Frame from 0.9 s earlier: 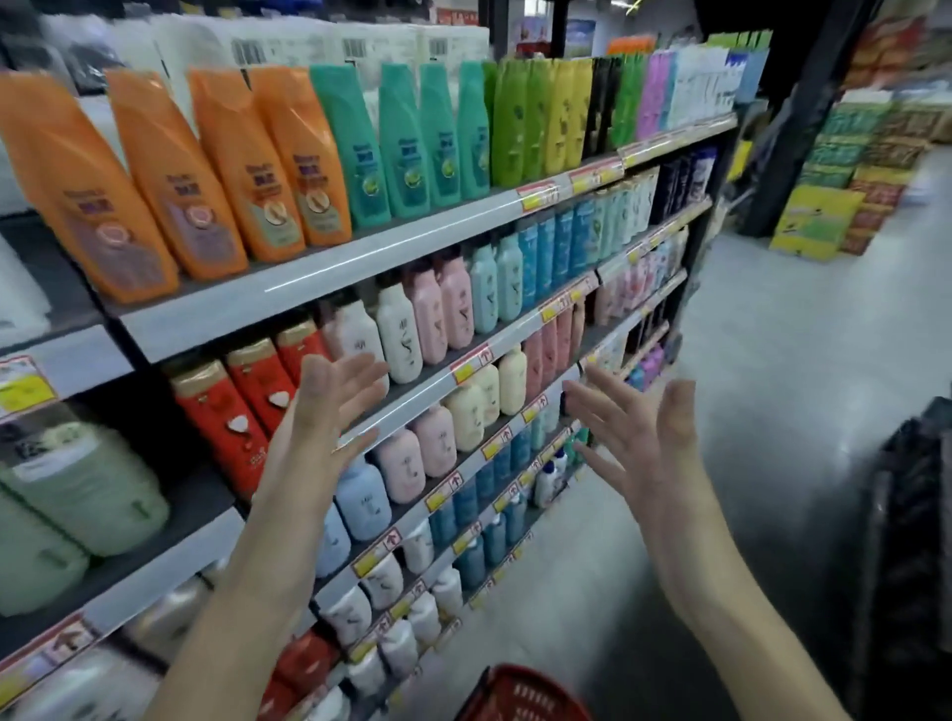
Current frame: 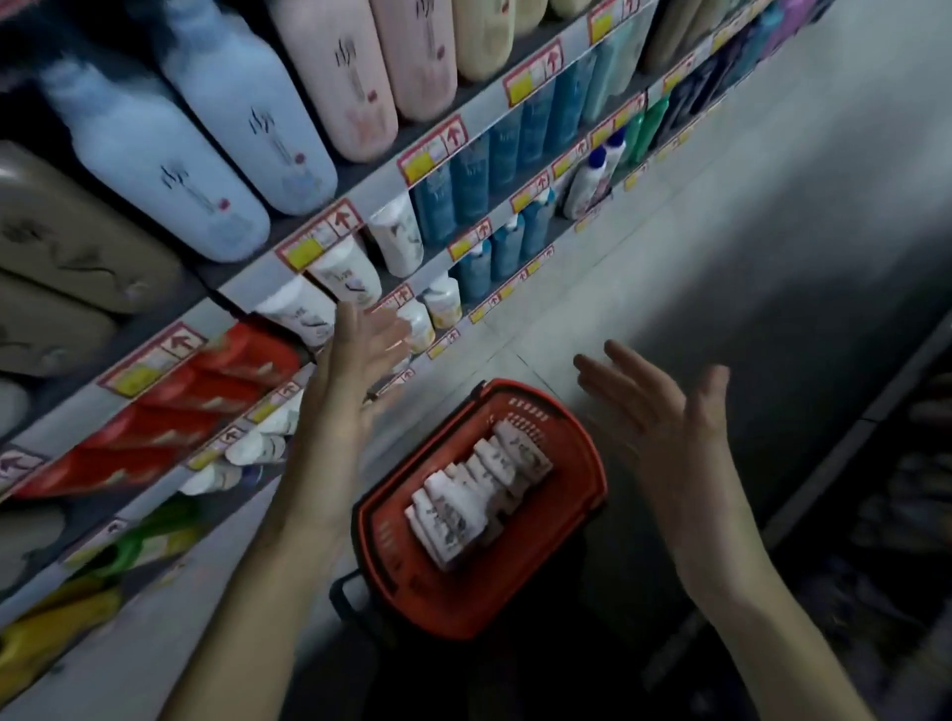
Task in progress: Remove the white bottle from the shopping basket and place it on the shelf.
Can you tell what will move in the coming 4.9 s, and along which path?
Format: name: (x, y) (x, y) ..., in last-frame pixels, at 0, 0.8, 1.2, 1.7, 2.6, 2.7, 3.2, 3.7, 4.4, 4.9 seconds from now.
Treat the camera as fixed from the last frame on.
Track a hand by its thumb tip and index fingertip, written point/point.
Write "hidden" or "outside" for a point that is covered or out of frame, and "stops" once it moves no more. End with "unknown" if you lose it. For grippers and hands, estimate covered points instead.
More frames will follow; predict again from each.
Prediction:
white shampoo bottle with green graphic: (451, 505) (451, 505) (451, 505) (447, 503) (491, 484) (493, 485) (498, 480) (489, 464) (399, 376) hidden
white shampoo bottle with green graphic: (433, 525) (433, 525) (433, 525) (433, 525) (447, 515) (446, 514) (449, 521) (434, 474) (223, 405) hidden
left hand: (344, 304)/(401, 304) (417, 458)/(428, 461) (421, 474)/(432, 485) (424, 497)/(416, 501) (457, 507)/(425, 505) (452, 507)/(425, 503) (458, 514)/(441, 503) (441, 459)/(425, 449) (250, 348)/(252, 354) unknown
right hand: (743, 390)/(591, 341) (493, 461)/(489, 454) (455, 505)/(467, 494) (448, 516)/(461, 503) (491, 495)/(492, 483) (493, 496)/(494, 484) (499, 490)/(500, 477) (497, 470)/(491, 460) (426, 361)/(406, 378) unknown

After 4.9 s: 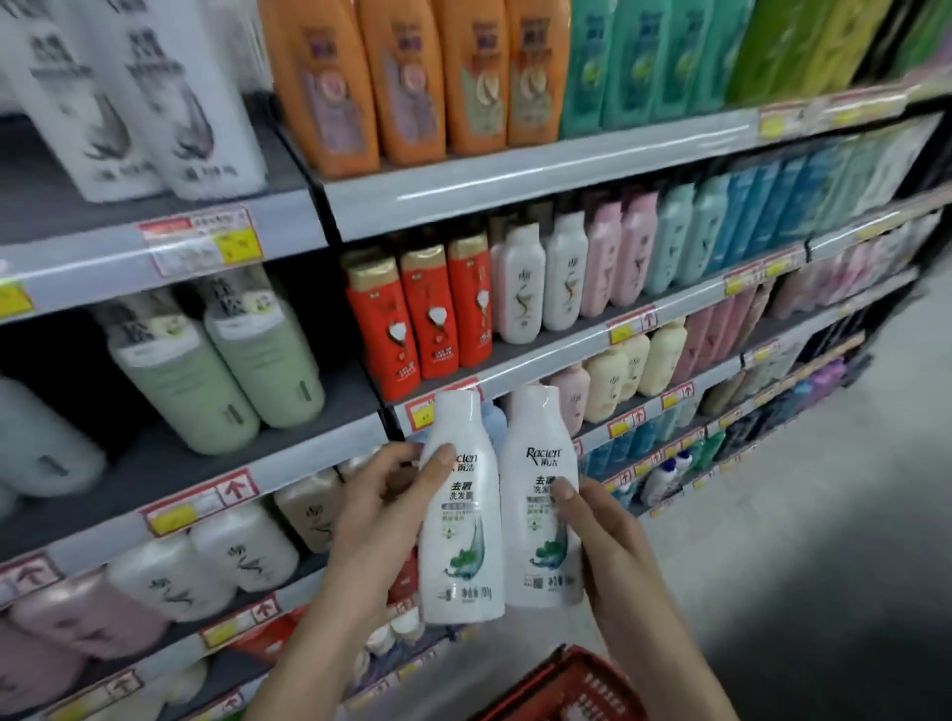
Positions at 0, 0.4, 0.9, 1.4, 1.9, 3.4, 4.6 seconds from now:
white shampoo bottle with green graphic: (540, 497) (492, 399) outside outside outside outside hidden
white shampoo bottle with green graphic: (460, 507) (351, 424) hidden hidden outside outside hidden
left hand: (451, 451)/(452, 459) (344, 337)/(355, 350) unknown
right hand: (554, 484)/(533, 484) (509, 370)/(482, 369) outside outside outside outside unknown

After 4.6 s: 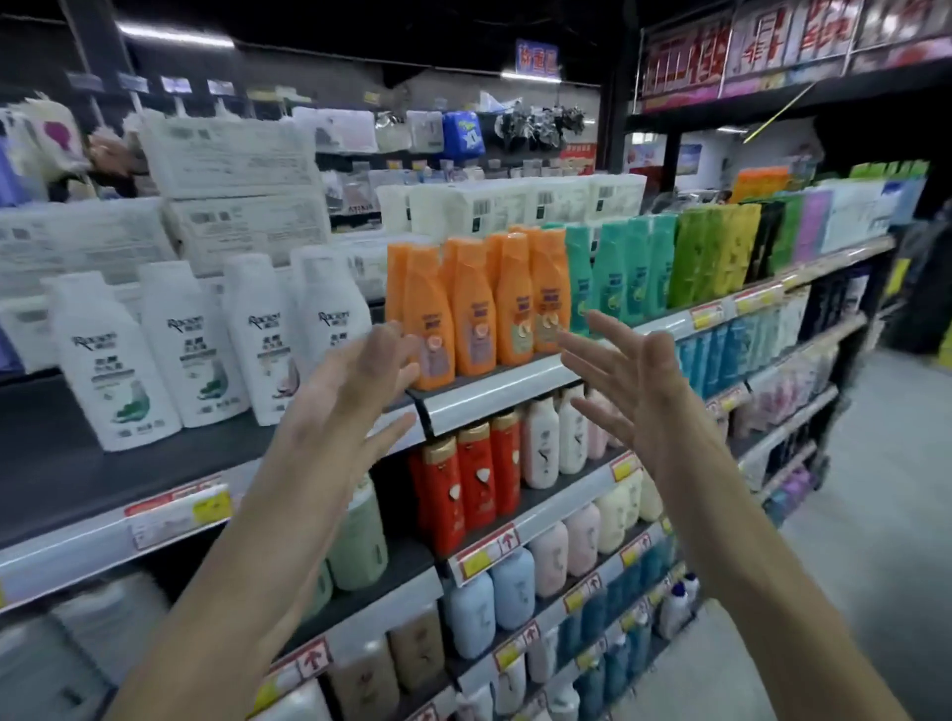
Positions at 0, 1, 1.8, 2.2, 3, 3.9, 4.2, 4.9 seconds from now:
left hand: (384, 349)/(408, 322) (600, 632)/(596, 625) outside outside outside outside outside outside
right hand: (711, 381)/(563, 305) (820, 679)/(737, 647) outside outside outside outside outside outside

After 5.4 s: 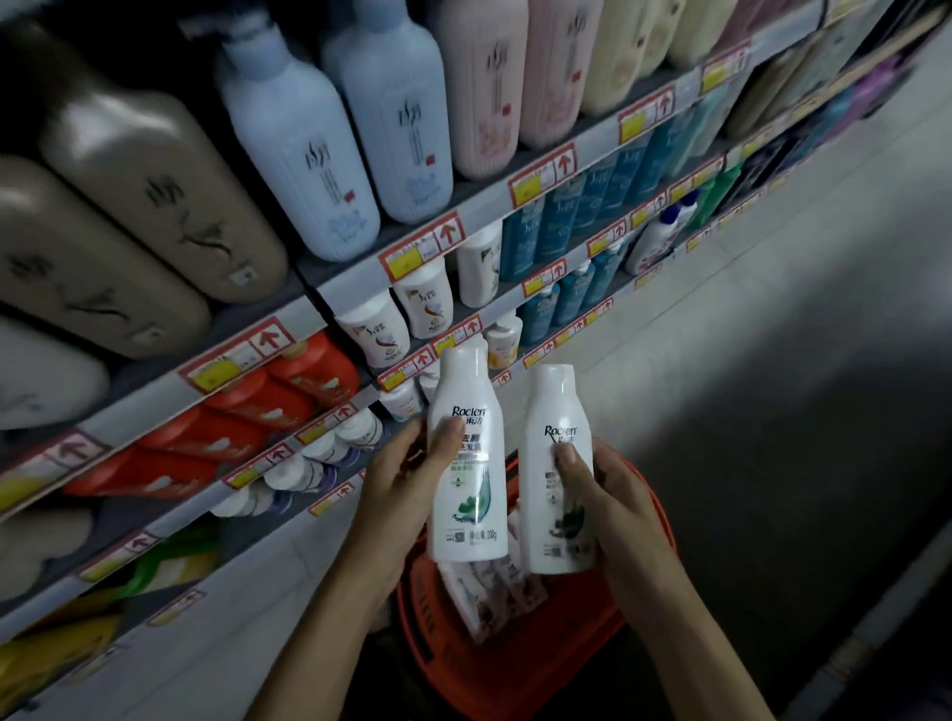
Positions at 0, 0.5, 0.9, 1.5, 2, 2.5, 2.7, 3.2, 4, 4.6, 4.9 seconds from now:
white shampoo bottle with green graphic: (556, 470) (578, 201) hidden hidden hidden hidden hidden hidden hidden hidden hidden
white shampoo bottle with green graphic: (467, 453) (71, 12) hidden hidden hidden hidden hidden hidden hidden hidden hidden
left hand: (459, 422)/(470, 414) outside unknown
right hand: (560, 450)/(545, 447) (614, 58)/(560, 173) unknown

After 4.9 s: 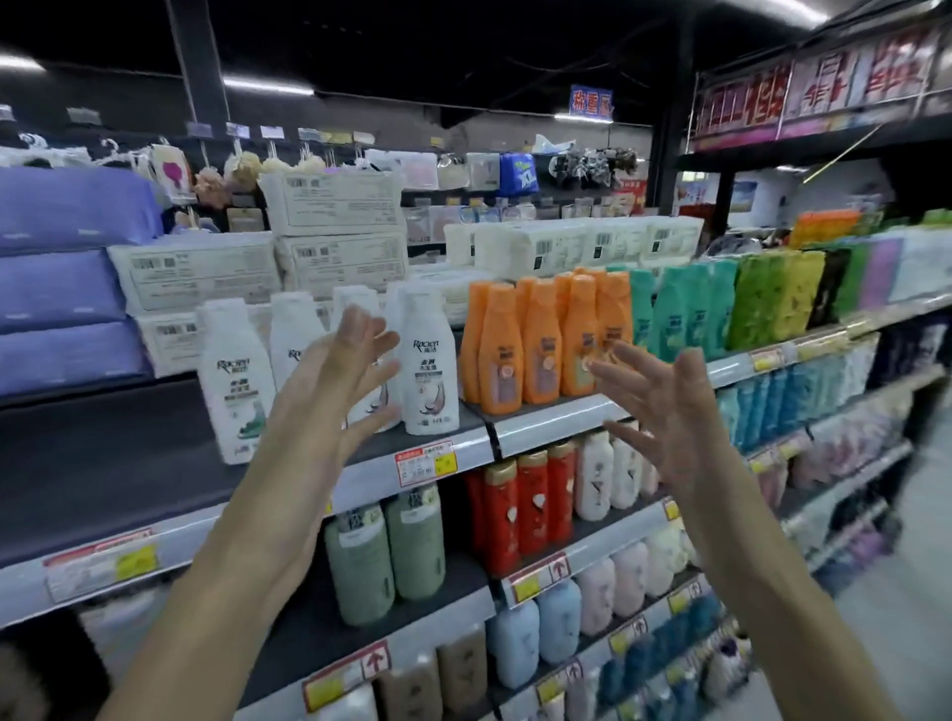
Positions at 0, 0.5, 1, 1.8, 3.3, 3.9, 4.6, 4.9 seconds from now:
left hand: (362, 319)/(388, 314) (591, 492)/(574, 482) (640, 648)/(633, 648) outside outside outside outside outside

